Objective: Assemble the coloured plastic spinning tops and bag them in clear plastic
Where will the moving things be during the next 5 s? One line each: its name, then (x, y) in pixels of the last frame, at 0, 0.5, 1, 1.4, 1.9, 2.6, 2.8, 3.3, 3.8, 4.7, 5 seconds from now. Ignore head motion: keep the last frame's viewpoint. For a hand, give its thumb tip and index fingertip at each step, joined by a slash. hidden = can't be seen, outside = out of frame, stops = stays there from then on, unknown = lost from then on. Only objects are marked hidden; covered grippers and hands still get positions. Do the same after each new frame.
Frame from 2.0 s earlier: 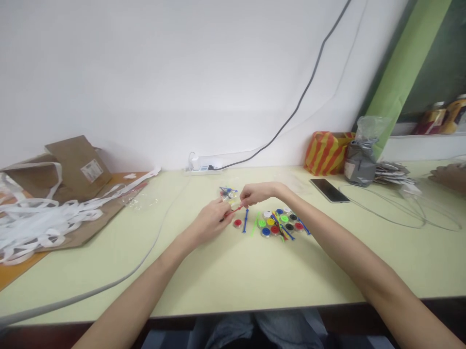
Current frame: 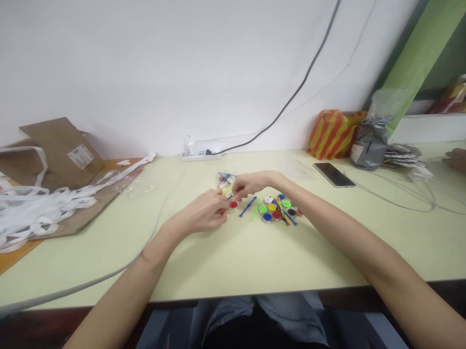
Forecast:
green spinning top disc: (263, 208) (263, 208) (263, 208) (263, 208) (263, 208) (263, 208) (263, 208) (242, 220) (242, 216) (235, 207) (237, 208)
green plastic stick: (255, 212) (255, 212) (255, 212) (253, 214) (250, 209) (246, 201) (245, 207) (242, 216) (245, 211) (236, 203) (236, 205)
left hand: (221, 215)/(218, 219) (233, 207)/(227, 211) (229, 203)/(236, 202) (229, 197)/(235, 194) (241, 211)/(244, 216) (241, 201)/(232, 212) (243, 208)/(226, 218) (242, 224)/(224, 228) (242, 218)/(224, 228) (235, 207)/(218, 213) (236, 211)/(219, 217)
right hand: (239, 202)/(241, 204) (243, 192)/(241, 188) (263, 207)/(262, 210) (254, 208)/(255, 211) (258, 205)/(256, 208) (250, 198)/(248, 202) (246, 203)/(249, 203) (245, 214)/(250, 213) (245, 209)/(250, 208) (238, 201)/(244, 200) (241, 202)/(247, 203)

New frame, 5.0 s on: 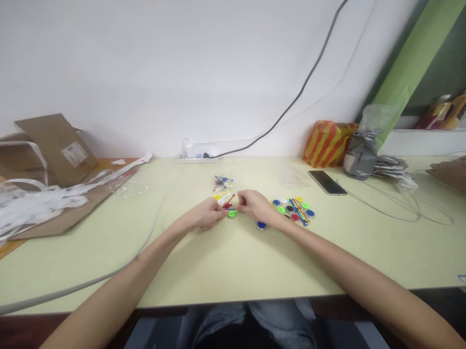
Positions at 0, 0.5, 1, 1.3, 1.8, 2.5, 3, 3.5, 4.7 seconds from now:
green plastic stick: (232, 210) (236, 210) (227, 219) (234, 221) (230, 223) (229, 216) hidden hidden hidden
blue spinning top disc: (261, 225) (261, 225) (261, 225) (261, 225) (261, 225) (261, 225) (253, 220) stops
blue plastic stick: (240, 206) (237, 199) (245, 204) (249, 199) (259, 219) (249, 220) (247, 227) (246, 225) (244, 223)
left hand: (231, 216)/(214, 222) (229, 222)/(216, 229) (235, 220)/(221, 235) (233, 208)/(221, 224) (233, 214)/(233, 222) (240, 212)/(244, 213) (242, 216)/(250, 222) (242, 218)/(249, 226) (236, 220)/(236, 192)
right hand: (237, 207)/(243, 208) (241, 209)/(239, 207) (247, 205)/(244, 209) (252, 196)/(251, 200) (263, 227)/(264, 221) (252, 213)/(246, 218) (257, 217)/(252, 220) (252, 219)/(250, 217) (254, 221)/(250, 223)

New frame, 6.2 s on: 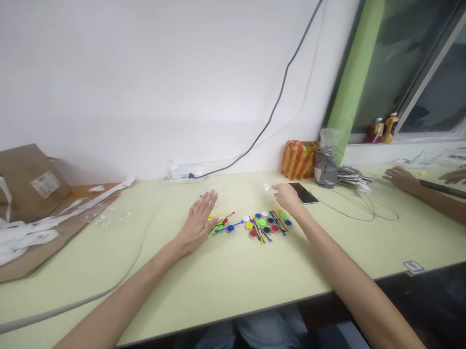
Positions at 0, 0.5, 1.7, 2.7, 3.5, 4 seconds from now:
blue spinning top disc: (230, 228) (230, 228) (230, 228) hidden (232, 229) (234, 210)
blue plastic stick: (230, 226) (230, 226) (230, 226) hidden (229, 229) (229, 214)
clear plastic bag: (270, 190) (223, 200) (222, 197) (216, 217) (200, 201) (207, 205)
left hand: (218, 217)/(218, 194) (215, 219)/(211, 194) (203, 211)/(218, 198) (210, 220)/(218, 197) (202, 216)/(192, 186) (199, 216)/(199, 190)
right hand: (278, 195)/(274, 188) (226, 231)/(207, 227) (242, 206)/(235, 203) (226, 241)/(203, 229) (240, 226)/(238, 226) (242, 207)/(240, 210)

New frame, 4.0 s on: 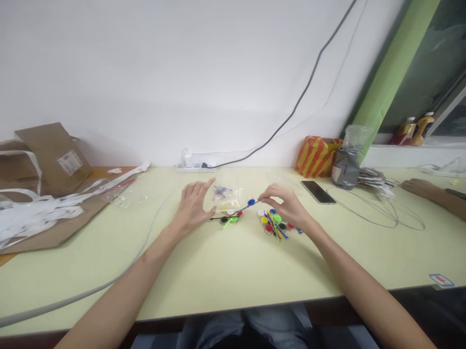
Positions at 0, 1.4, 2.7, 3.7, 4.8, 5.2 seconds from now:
red spinning top disc: (240, 213) (238, 213) (223, 209) (211, 201) (228, 210) (223, 199)
red plastic stick: (240, 210) (240, 209) (228, 210) (217, 200) (234, 210) (228, 199)
green spinning top disc: (234, 219) (234, 219) (234, 219) (234, 221) (234, 203) (219, 203)
blue spinning top disc: (251, 203) (211, 206) (218, 212) (208, 206) (224, 214) hidden
blue plastic stick: (247, 206) (217, 204) hidden hidden hidden hidden
clear plastic bag: (226, 195) (226, 194) (229, 198) (224, 194) (233, 203) (231, 194)
left hand: (214, 205)/(215, 179) (220, 203)/(214, 175) (231, 211)/(225, 180) (215, 202)/(212, 176) (232, 211)/(231, 182) (221, 206)/(224, 180)
right hand: (261, 200)/(258, 203) (249, 208)/(246, 207) (244, 213)/(237, 203) (242, 215)/(241, 216) (249, 203)/(244, 206) (251, 202)/(246, 204)

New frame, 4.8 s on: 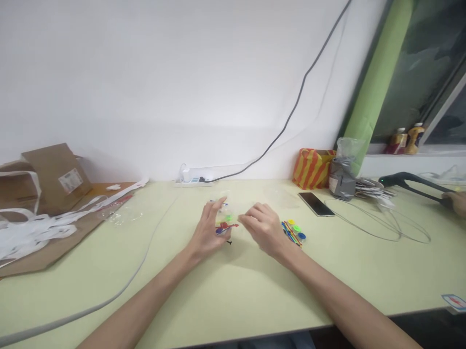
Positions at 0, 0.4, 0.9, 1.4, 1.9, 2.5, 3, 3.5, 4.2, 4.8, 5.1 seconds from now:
red spinning top disc: (224, 226) (219, 214) (206, 208) (206, 211) (219, 217) (224, 216) (225, 218) (214, 215) (195, 199) (221, 212) (231, 238)
red plastic stick: (229, 226) (224, 214) (211, 208) (212, 211) hidden hidden hidden hidden (192, 193) (225, 204) (238, 235)
green spinning top disc: (228, 219) (214, 219) (202, 214) (202, 217) (213, 222) (219, 225) (220, 225) (209, 218) (190, 203) (213, 210) (228, 231)
blue spinning top disc: (219, 231) hidden hidden hidden hidden hidden hidden hidden (199, 205) (216, 217) (222, 242)
blue plastic stick: hidden hidden hidden hidden hidden hidden hidden hidden (199, 204) (214, 220) (221, 242)
black spinning top: (229, 241) (229, 241) (217, 244) (244, 205) (235, 216) (237, 210) (232, 218) (212, 215) (184, 198) (212, 204) (232, 228)
white spinning top: (222, 230) (222, 230) (222, 230) (222, 230) (222, 230) (222, 230) (222, 230) (222, 230) (220, 230) (247, 214) (257, 199)
clear plastic bag: (229, 218) (226, 209) (217, 206) (218, 207) (226, 212) (230, 212) (228, 216) (218, 210) (191, 190) (218, 206) (231, 233)
left hand: (228, 226)/(226, 197) (217, 221)/(219, 195) (202, 215)/(205, 191) (205, 218)/(208, 193) (218, 225)/(221, 198) (224, 228)/(225, 200) (222, 226)/(226, 198) (218, 218)/(215, 194) (207, 208)/(206, 199) (220, 218)/(229, 213) (228, 239)/(240, 232)
right hand: (243, 218)/(239, 222) (246, 217)/(241, 219) (231, 241)/(233, 243) (263, 206)/(261, 212) (243, 224)/(242, 229) (249, 215)/(248, 220) (244, 224)/(242, 228) (230, 238)/(229, 224) (233, 243)/(231, 246) (260, 206)/(255, 208) (275, 196)/(272, 191)

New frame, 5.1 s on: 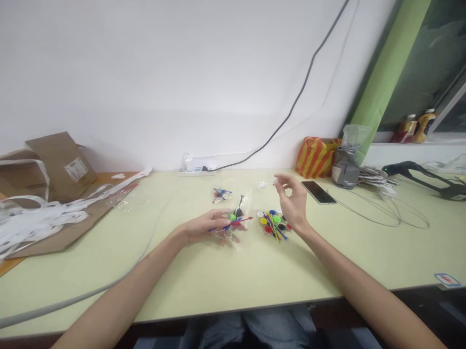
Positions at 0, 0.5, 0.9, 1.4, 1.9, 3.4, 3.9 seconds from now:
red spinning top disc: (236, 223) (237, 227) (237, 236) (234, 238) (233, 200) (234, 222) (234, 221)
red plastic stick: (242, 220) (243, 224) (242, 216) (240, 206) (238, 197) (240, 219) (238, 215)
green spinning top disc: (233, 216) (235, 222) (232, 229) (229, 215) (225, 201) hidden hidden
blue spinning top disc: (227, 227) (229, 234) (227, 239) (225, 239) (227, 209) (225, 226) (227, 226)
blue plastic stick: (226, 227) (234, 233) (228, 239) (226, 239) (231, 205) (228, 228) (227, 228)
black spinning top: (239, 211) (242, 213) (237, 219) (235, 223) (225, 192) (231, 212) (227, 205)
white spinning top: (262, 185) (257, 197) (240, 212) (242, 226) hidden (238, 216) (233, 212)
clear plastic bag: (235, 218) (238, 220) (236, 225) (235, 228) (230, 193) (230, 210) (226, 207)
left hand: (233, 223)/(244, 218) (232, 232)/(242, 208) (234, 237)/(245, 220) (232, 236)/(245, 216) (230, 217)/(231, 191) (232, 221)/(237, 203) (230, 215)/(236, 203)
right hand: (279, 183)/(276, 178) (271, 187)/(270, 187) (253, 203)/(254, 202) (255, 202)/(249, 208) (260, 199)/(258, 184) (233, 185)/(231, 190) (243, 194)/(244, 193)

